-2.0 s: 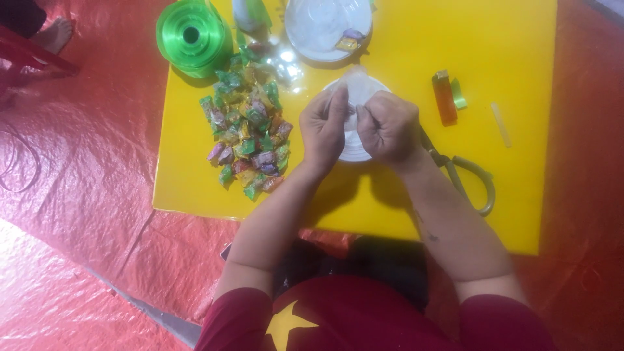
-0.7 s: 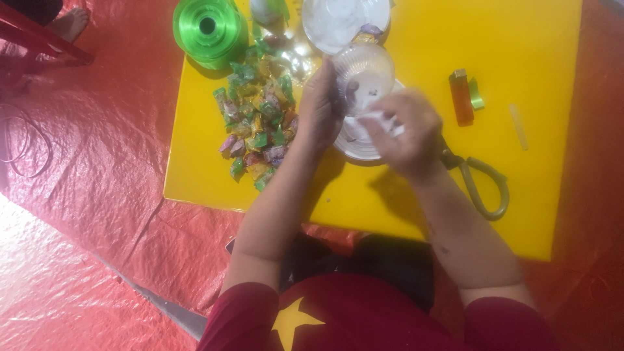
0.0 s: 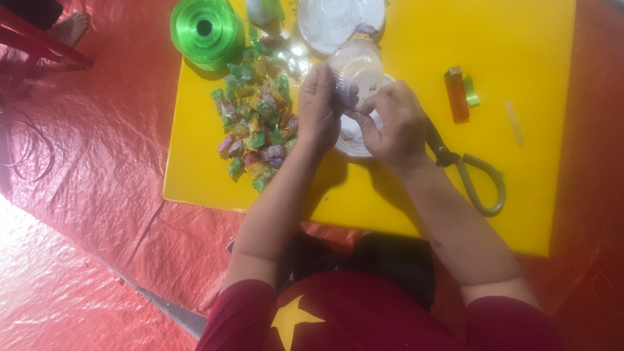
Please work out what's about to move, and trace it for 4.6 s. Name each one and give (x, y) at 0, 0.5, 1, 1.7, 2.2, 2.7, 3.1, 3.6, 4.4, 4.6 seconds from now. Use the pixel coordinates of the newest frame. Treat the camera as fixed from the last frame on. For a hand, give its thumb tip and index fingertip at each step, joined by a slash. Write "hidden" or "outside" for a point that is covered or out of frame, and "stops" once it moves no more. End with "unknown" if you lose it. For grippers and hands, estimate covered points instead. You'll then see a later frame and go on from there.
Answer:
clear ribbed plastic bowl: (356, 76) (372, 90) (389, 88) (394, 100) (395, 99) (402, 79) (383, 83) (391, 73) (392, 56) (403, 70)
left hand: (327, 66)/(341, 75) (346, 71)/(357, 73) (366, 91)/(369, 80) (380, 108)/(383, 98) (375, 104)/(376, 104) (382, 105)/(390, 88) (354, 85)/(367, 101) (364, 85)/(371, 84) (363, 88)/(363, 67) (365, 85)/(371, 74)
right hand: (357, 107)/(369, 108) (402, 71)/(398, 61) (436, 79)/(422, 86) (429, 89)/(424, 99) (427, 85)/(419, 97) (452, 59)/(424, 61) (403, 75)/(418, 47) (415, 69)/(415, 47) (403, 73)/(406, 48) (422, 65)/(432, 42)

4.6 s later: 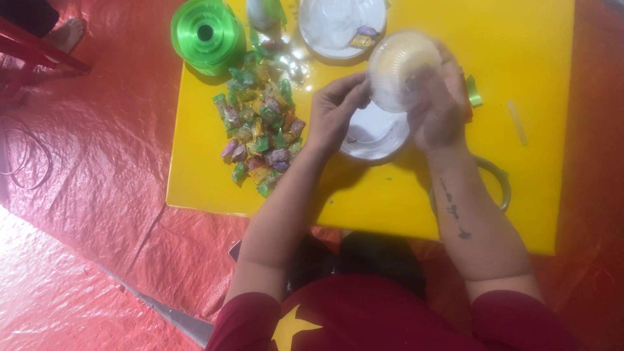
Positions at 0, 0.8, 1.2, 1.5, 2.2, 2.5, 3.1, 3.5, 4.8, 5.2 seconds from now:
clear ribbed plastic bowl: (404, 71) (394, 66) (397, 62) (382, 68) (391, 82) (391, 82) (391, 79) (395, 79) (391, 70) (392, 70)
left hand: (366, 87)/(371, 76) (383, 101)/(357, 64) (377, 96)/(372, 76) (365, 103)/(361, 83) (382, 112)/(376, 106) (384, 112)/(374, 112) (383, 110)/(376, 102) (387, 113)/(379, 100) (378, 108)/(371, 102) (381, 109)/(375, 98)
right hand: (423, 67)/(431, 43) (440, 66)/(400, 62) (430, 68)/(403, 81) (398, 98)/(384, 103) (426, 96)/(399, 100) (421, 95)/(398, 103) (422, 92)/(398, 96) (427, 89)/(404, 94) (417, 99)/(395, 99) (418, 99)/(397, 102)

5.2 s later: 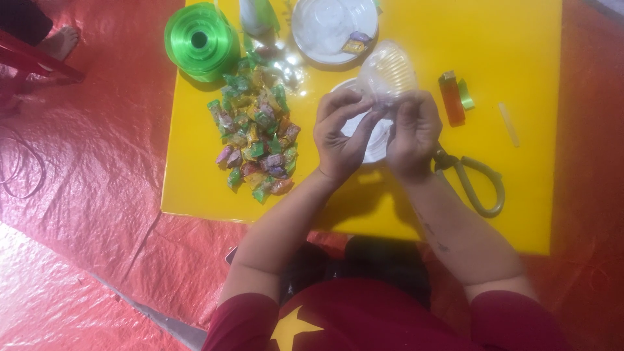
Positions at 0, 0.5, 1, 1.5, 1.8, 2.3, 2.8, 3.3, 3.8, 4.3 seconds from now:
clear ribbed plastic bowl: (387, 75) (386, 80) (384, 80) (374, 107) (360, 84) (371, 91) (367, 90) (370, 93) (352, 76) (369, 89)
left hand: (378, 113)/(371, 102) (376, 112)/(372, 110) (373, 113)/(367, 117) (364, 110)/(367, 85) (362, 107)/(357, 79) (384, 114)/(375, 108) (375, 106)/(368, 106) (374, 101)/(366, 85) (356, 98)/(345, 81) (374, 117)/(372, 95)
right hand: (414, 103)/(394, 106) (406, 110)/(390, 110) (404, 112)/(387, 116) (406, 78)/(392, 86) (411, 82)/(408, 81) (394, 84)/(391, 81) (392, 85)/(392, 86) (426, 74)/(417, 71) (364, 147)/(358, 148) (380, 100)/(386, 92)

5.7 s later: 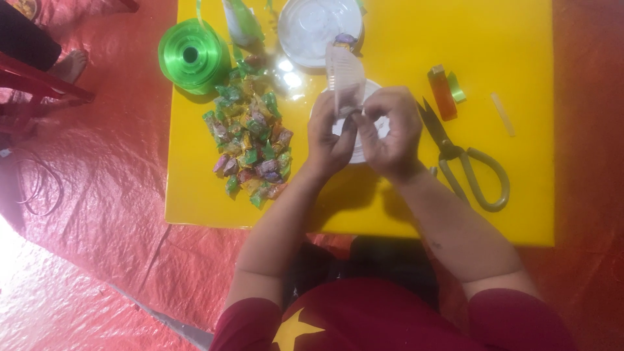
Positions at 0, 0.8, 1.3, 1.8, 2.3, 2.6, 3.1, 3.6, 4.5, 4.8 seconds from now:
clear ribbed plastic bowl: (345, 81) (337, 80) (340, 74) (372, 88) (356, 95) (355, 90) (364, 95) (338, 114) (351, 122) (351, 120)
left hand: (351, 111)/(358, 96) (348, 102)/(365, 97) (351, 111)/(363, 97) (342, 104)/(333, 83) (360, 116)/(340, 71) (369, 119)/(336, 76) (326, 99)/(334, 80) (304, 93)/(317, 100) (318, 102)/(324, 112) (314, 100)/(321, 114)
right hand: (363, 110)/(365, 116) (368, 99)/(370, 102) (380, 96)/(389, 84) (394, 72)/(390, 64) (380, 82)/(369, 76) (377, 89)/(372, 94) (399, 95)/(397, 97) (339, 129)/(349, 127) (333, 145)/(332, 129) (340, 141)/(335, 129)

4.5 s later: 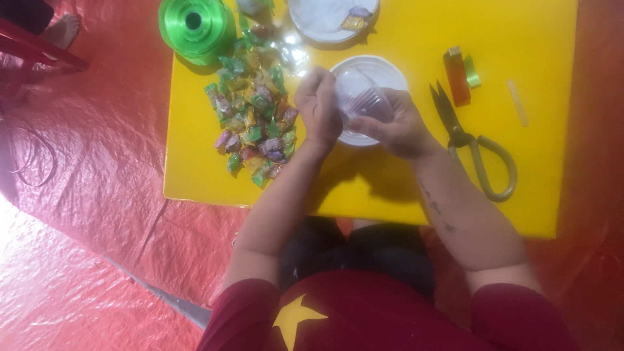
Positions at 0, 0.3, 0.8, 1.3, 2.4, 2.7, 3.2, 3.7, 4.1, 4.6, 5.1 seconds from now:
clear ribbed plastic bowl: (363, 99) (363, 96) (365, 90) (386, 76) (354, 39) (351, 50) (356, 51) (343, 47) (355, 61) (356, 64) (360, 75)
left hand: (328, 77)/(334, 88) (325, 74)/(331, 90) (329, 72)/(330, 94) (355, 79)/(377, 62) (361, 75)/(360, 65) (356, 81)/(365, 76) (364, 81)/(369, 71) (347, 70)/(348, 69) (363, 96)/(369, 63) (363, 88)/(370, 64) (361, 85)/(359, 48)
right hand: (343, 122)/(343, 105) (351, 118)/(345, 105) (366, 90)/(347, 81) (441, 48)/(397, 37) (373, 78)/(382, 69) (368, 80)/(374, 72) (369, 78)/(378, 74) (378, 79)/(390, 83) (392, 67)/(392, 58) (378, 73)/(386, 71) (371, 88)/(378, 85)

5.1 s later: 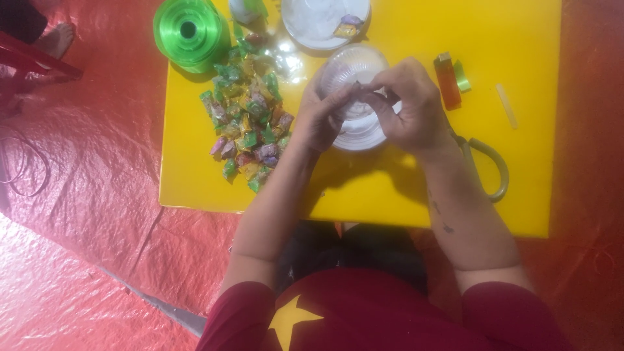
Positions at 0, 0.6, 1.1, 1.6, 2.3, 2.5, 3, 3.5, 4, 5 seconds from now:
clear ribbed plastic bowl: (353, 81) (352, 79) (351, 75) (350, 73) (348, 73) (350, 76) (357, 70) (358, 75) (374, 62) (344, 55)
left hand: (355, 91)/(352, 54) (349, 88)/(351, 60) (352, 93)/(351, 64) (364, 95)/(358, 72) (354, 92)/(353, 60) (351, 92)/(349, 58) (368, 98)/(366, 74) (356, 85)/(361, 66) (369, 94)/(378, 76) (357, 89)/(368, 76)
right hand: (364, 93)/(371, 90) (364, 98)/(380, 106) (378, 82)/(381, 76) (380, 78)/(380, 68) (386, 74)/(383, 67) (372, 85)/(377, 75) (379, 76)/(374, 85) (386, 75)/(387, 80) (379, 76)/(379, 69) (382, 74)/(380, 68)

